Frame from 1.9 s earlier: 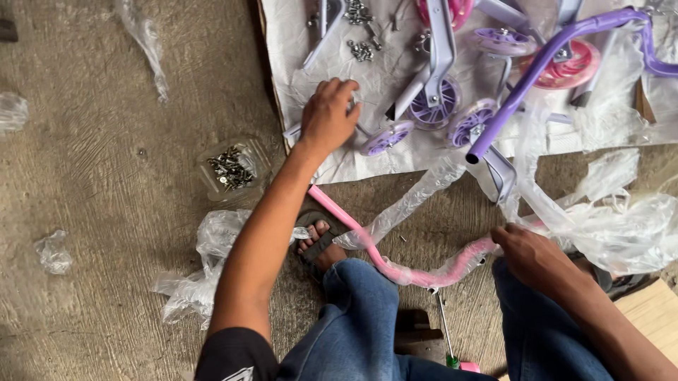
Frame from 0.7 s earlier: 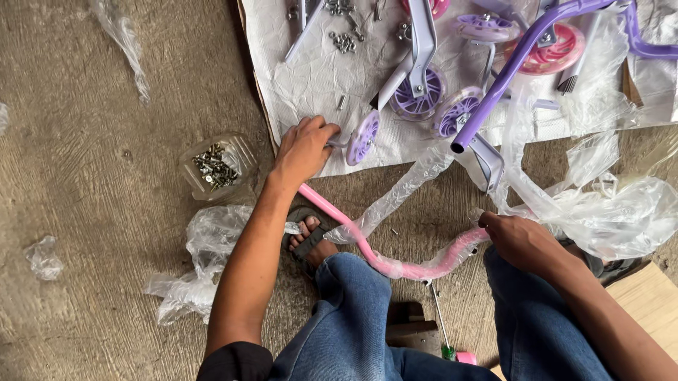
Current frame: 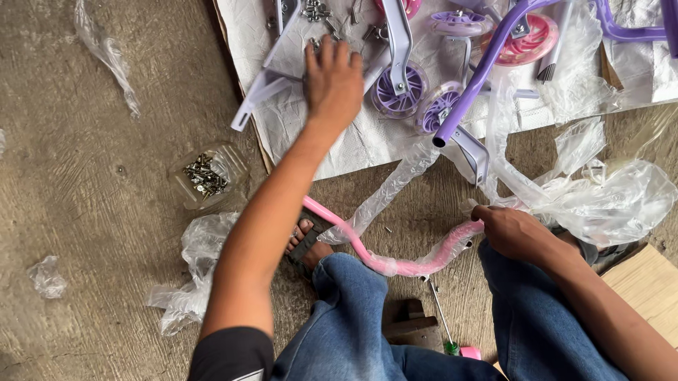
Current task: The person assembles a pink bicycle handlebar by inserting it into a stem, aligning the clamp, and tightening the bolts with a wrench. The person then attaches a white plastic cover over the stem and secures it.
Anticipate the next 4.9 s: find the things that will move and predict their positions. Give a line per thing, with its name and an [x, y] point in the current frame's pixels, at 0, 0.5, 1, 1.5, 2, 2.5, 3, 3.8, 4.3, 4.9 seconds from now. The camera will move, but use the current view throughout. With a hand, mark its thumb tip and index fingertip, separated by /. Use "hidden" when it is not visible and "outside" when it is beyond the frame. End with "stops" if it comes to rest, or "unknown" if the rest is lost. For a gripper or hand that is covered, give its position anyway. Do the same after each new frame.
pink handlebar: [415, 269] [415, 269] [415, 269] [415, 269] [415, 269] [406, 270] [403, 280] outside outside outside
pale lavender stem with clamp: [376, 69] [364, 106] [373, 176] [360, 187] [384, 186] [362, 192] [365, 226] outside outside outside
purple training wheel with bracket: [297, 85] [312, 78] stops
strip of clear plastic wrap: [397, 267] [397, 267] [397, 267] [397, 267] [397, 267] [387, 268] [385, 278] outside [429, 282] outside
left hand: [355, 77]/[351, 55] [347, 126]/[341, 128] [349, 185]/[368, 182] [345, 187]/[354, 193] [370, 194]/[367, 192] [361, 206]/[338, 204] [352, 239]/[342, 215] [451, 257]/[460, 268] [391, 253]/[393, 281] [491, 301]/[461, 291]
right hand: [492, 223]/[477, 215] [490, 227]/[479, 219] [480, 207]/[466, 207] [461, 154]/[450, 152] [451, 117]/[435, 117] [412, 271]/[412, 257] [405, 280]/[412, 271] outside [443, 256]/[446, 252] [423, 315]/[441, 298]

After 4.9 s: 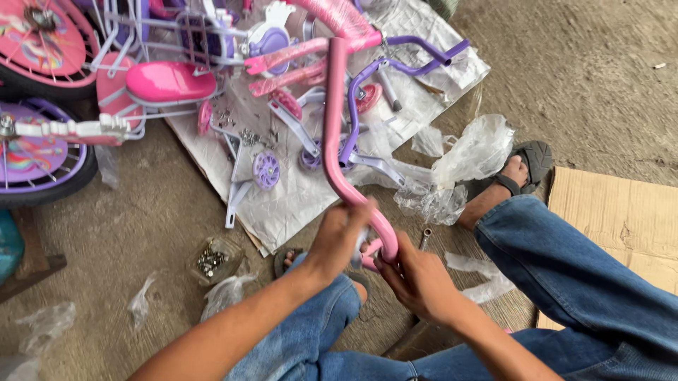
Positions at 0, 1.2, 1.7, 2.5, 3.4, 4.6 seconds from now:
pink handlebar: [379, 224] [460, 268] [459, 262] [462, 235] [442, 230] [383, 195]
pale lavender stem with clamp: [360, 243] [261, 182] [293, 195] [318, 161] [435, 236] [361, 187]
left hand: [377, 206]/[377, 222] [245, 172]/[233, 104] [280, 183]/[276, 114] [338, 201]/[334, 157] [408, 232]/[396, 190] [380, 211]/[381, 192]
right hand: [380, 264]/[389, 249] [529, 288]/[493, 298] [528, 281]/[499, 289] [501, 271]/[482, 278] [475, 267]/[457, 277] [436, 259]/[413, 244]

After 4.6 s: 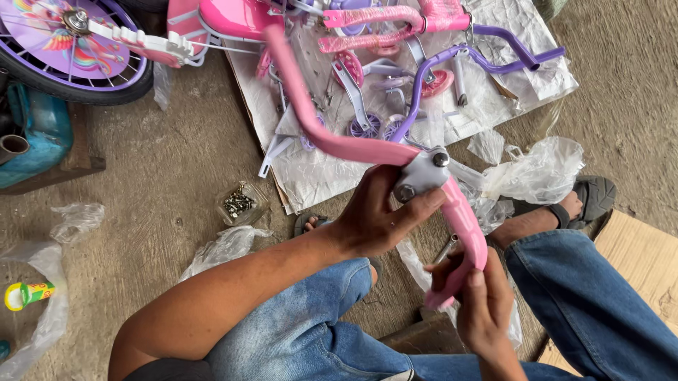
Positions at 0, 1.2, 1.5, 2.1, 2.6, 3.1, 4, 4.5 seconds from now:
pink handlebar: [445, 190] [440, 227] [431, 218] [400, 194] [379, 185] [371, 184] [449, 227] [437, 237]
pale lavender stem with clamp: [423, 176] [450, 222] [434, 215] [447, 164] [419, 168] [412, 166] [455, 236] [445, 247]
left hand: [439, 206]/[440, 187] [448, 256]/[459, 212] [436, 236]/[430, 227] [399, 163]/[410, 175] [391, 168]/[393, 171] [383, 160]/[387, 167] [447, 262]/[444, 220] [437, 279]/[417, 274]
right hand: [474, 270]/[450, 248] [481, 271]/[436, 277] [452, 272]/[426, 257] [458, 205]/[429, 209] [427, 233]/[456, 206] [411, 238]/[436, 205] [460, 248]/[464, 225] [445, 262]/[450, 245]

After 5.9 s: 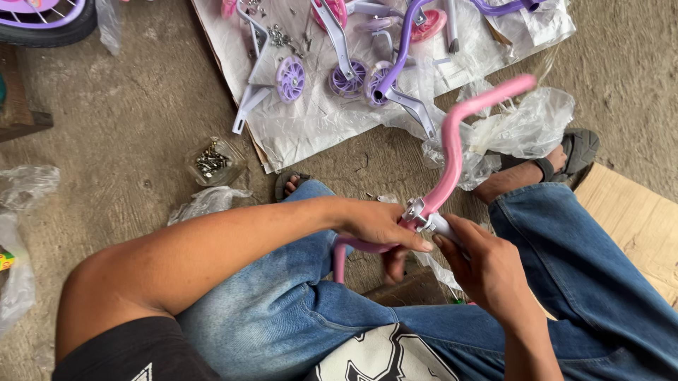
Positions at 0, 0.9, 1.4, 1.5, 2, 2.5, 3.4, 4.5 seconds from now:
pink handlebar: [422, 214] [460, 212] [479, 239] [490, 243] [490, 230] [480, 233] [480, 228] [480, 225]
pale lavender stem with clamp: [436, 222] [474, 223] [497, 247] [507, 253] [507, 240] [503, 239] [504, 235] [499, 230]
left hand: [429, 249]/[406, 254] [456, 220]/[448, 241] [458, 283]/[458, 280] [476, 292]/[475, 291] [490, 239]/[472, 281] [469, 211]/[477, 286] [466, 213]/[456, 276] [466, 213]/[451, 271]
right hand: [440, 240]/[445, 216] [477, 239]/[476, 206] [502, 260]/[498, 225] [515, 267]/[510, 231] [515, 259]/[511, 219] [502, 257]/[496, 214] [503, 260]/[511, 213] [491, 254]/[508, 236]

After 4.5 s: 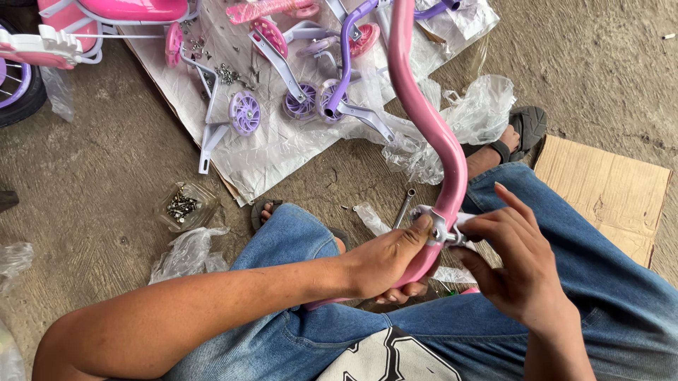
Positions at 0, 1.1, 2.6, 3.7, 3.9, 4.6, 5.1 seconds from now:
pink handlebar: [440, 224] [439, 230] [433, 213] [435, 210] [437, 211] [432, 164] [462, 269]
pale lavender stem with clamp: [458, 225] [444, 234] [449, 219] [439, 211] [441, 213] [409, 171] [449, 261]
left hand: [424, 216]/[424, 273] [426, 225]/[421, 285] [441, 229]/[423, 262] [446, 229]/[438, 243] [454, 233]/[447, 236] [505, 188]/[503, 191] [336, 350]/[307, 291]
right hand: [456, 249]/[467, 230] [462, 252]/[461, 206] [458, 241]/[459, 213] [457, 223]/[458, 208] [462, 217]/[461, 212] [514, 294]/[529, 223] [567, 310]/[558, 273]

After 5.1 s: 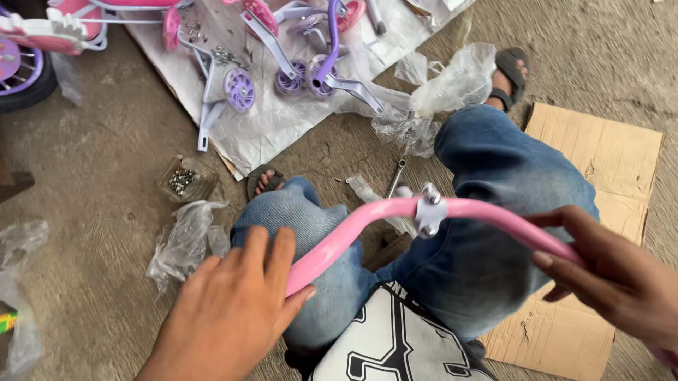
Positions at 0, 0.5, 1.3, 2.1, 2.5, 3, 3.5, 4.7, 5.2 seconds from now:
pink handlebar: [429, 208] [407, 224] [401, 233] [397, 232] [397, 232] [397, 232] [408, 245] stops
pale lavender stem with clamp: [422, 210] [396, 214] [389, 222] [383, 223] [383, 223] [383, 223] [390, 228] [394, 225] [395, 225]
metal socket wrench: [396, 178] [396, 178] [396, 178] [396, 178] [396, 178] [403, 202] hidden [377, 118] [404, 118]
left hand: [313, 287]/[286, 234] [280, 319]/[260, 292] [288, 342]/[246, 341] [326, 284]/[298, 233] [375, 192]/[340, 227] [407, 203]/[378, 219] [414, 225]/[389, 231] [413, 210]/[393, 217] [415, 209]/[394, 215]
right hand: [538, 256]/[532, 224] [541, 308]/[543, 265] [536, 329]/[540, 301] [582, 223]/[598, 196] [419, 202]/[400, 182] [479, 232]/[472, 211] [592, 234]/[588, 213] [443, 200]/[436, 188] [471, 175]/[461, 170]

